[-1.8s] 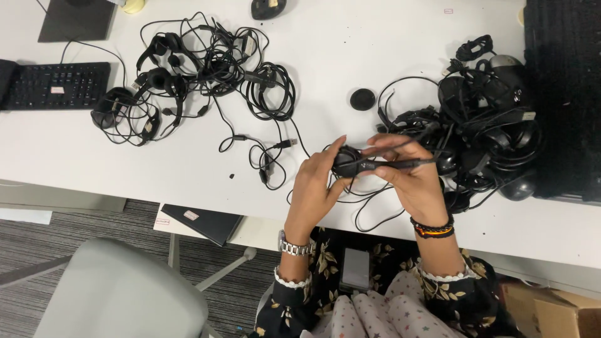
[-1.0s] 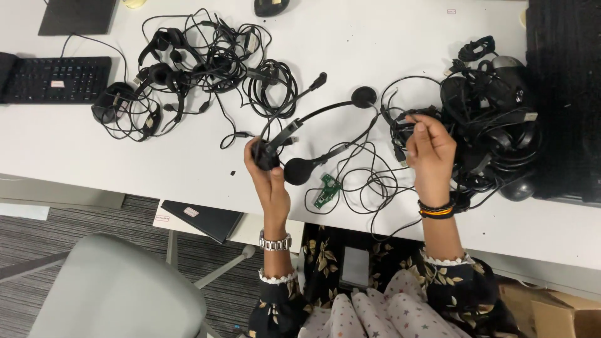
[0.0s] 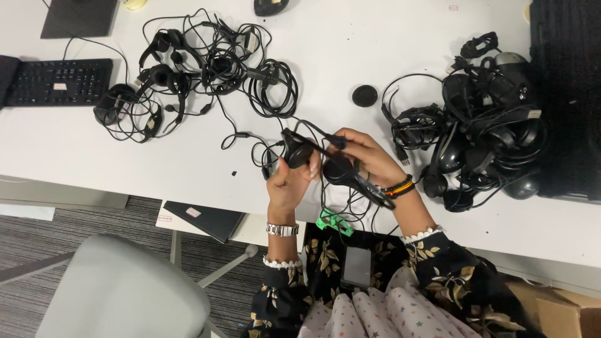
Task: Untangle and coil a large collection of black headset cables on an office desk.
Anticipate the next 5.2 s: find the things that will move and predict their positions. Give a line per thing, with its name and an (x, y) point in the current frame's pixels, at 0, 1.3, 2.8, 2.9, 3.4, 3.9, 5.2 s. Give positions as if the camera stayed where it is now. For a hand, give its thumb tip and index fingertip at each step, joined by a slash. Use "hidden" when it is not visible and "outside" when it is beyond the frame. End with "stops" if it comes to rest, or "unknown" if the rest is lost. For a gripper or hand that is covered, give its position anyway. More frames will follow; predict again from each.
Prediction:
black headset with boom microphone: (329, 163) (210, 135) (250, 121) (259, 123) (281, 143) stops
black cable with green circuit board: (349, 202) (370, 160) (374, 173) (375, 173) (362, 187) (371, 184) (370, 187)
left hand: (276, 156)/(315, 148) (219, 161)/(214, 156) (256, 146)/(227, 139) (267, 145)/(234, 137) (327, 147)/(338, 142) (358, 165)/(357, 179) (364, 166)/(364, 168)
right hand: (340, 145)/(331, 144) (438, 106)/(435, 106) (404, 126)/(395, 125) (407, 127)/(398, 126) (360, 170)/(357, 164) (381, 166)/(384, 161) (407, 193)/(379, 187)

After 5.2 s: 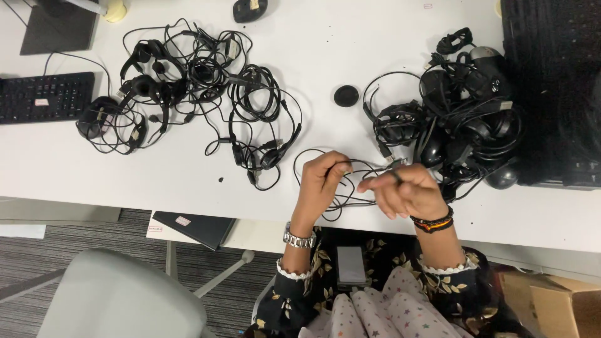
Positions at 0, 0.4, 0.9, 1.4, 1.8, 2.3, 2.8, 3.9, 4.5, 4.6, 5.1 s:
black cable with green circuit board: (355, 183) (362, 176) (351, 178) (369, 183) (356, 165) (334, 124) (339, 132) (352, 140) (349, 161) (354, 170) (374, 167)
left hand: (347, 163)/(348, 165) (369, 185)/(366, 180) (350, 172)/(340, 167) (366, 189)/(357, 161) (328, 145)/(333, 150) (205, 147)/(211, 140) (258, 14)/outside (386, 158)/(387, 151) (367, 172)/(350, 162) (363, 173)/(346, 163) (376, 176)/(368, 175)
right hand: (391, 186)/(363, 183) (390, 155)/(393, 115) (371, 192)/(360, 196) (471, 128)/(453, 123) (471, 126)/(456, 115) (499, 124)/(488, 102) (414, 131)/(401, 111) (441, 163)/(416, 163) (367, 180)/(362, 179) (373, 192)/(360, 199) (400, 149)/(410, 112)

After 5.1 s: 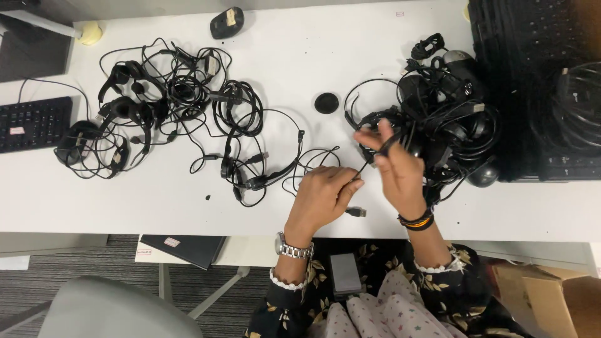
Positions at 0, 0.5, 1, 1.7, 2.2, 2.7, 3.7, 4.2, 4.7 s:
black headset with boom microphone: (255, 169) (255, 169) (255, 169) (255, 169) (244, 164) (219, 162) (223, 175) stops
black cable with green circuit board: (357, 171) (345, 175) (358, 170) (340, 176) (326, 159) (371, 153) (324, 167) (335, 163) (350, 182)
left hand: (359, 180)/(352, 180) (348, 170)/(332, 162) (352, 172)/(351, 167) (338, 177)/(327, 169) (299, 177)/(287, 171) (252, 154)/(233, 149) (312, 159)/(311, 158) (331, 169)/(322, 156) (333, 180)/(331, 166)
right hand: (379, 152)/(386, 115) (377, 188)/(359, 201) (481, 129)/(463, 100) (385, 182)/(360, 191) (460, 140)/(434, 145) (473, 130)/(446, 134) (337, 168)/(342, 159) (400, 160)/(374, 165) (364, 144)/(360, 144)

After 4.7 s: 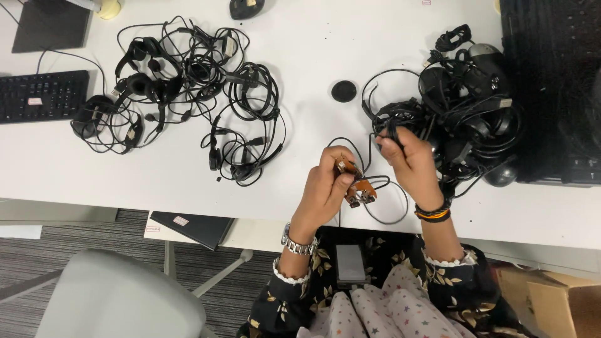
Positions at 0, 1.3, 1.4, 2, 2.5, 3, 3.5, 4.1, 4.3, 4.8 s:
black cable with green circuit board: (368, 177) (349, 158) (345, 158) (350, 160) (366, 169) (360, 154) (355, 183) (365, 159) (361, 148) (373, 149)
left hand: (352, 174)/(350, 159) (328, 162)/(341, 160) (323, 158)/(337, 159) (346, 166)/(349, 161) (360, 186)/(364, 176) (314, 159)/(318, 133) (320, 173)/(336, 142) (319, 179)/(330, 168) (293, 155)/(299, 140) (344, 146)/(336, 139)
right hand: (385, 139)/(381, 138) (367, 152)/(368, 152) (365, 157)/(363, 153) (356, 166)/(358, 156) (373, 152)/(370, 154) (384, 148)/(392, 136) (374, 188)/(370, 186) (398, 140)/(398, 148) (410, 135)/(405, 143) (397, 132)/(394, 140)

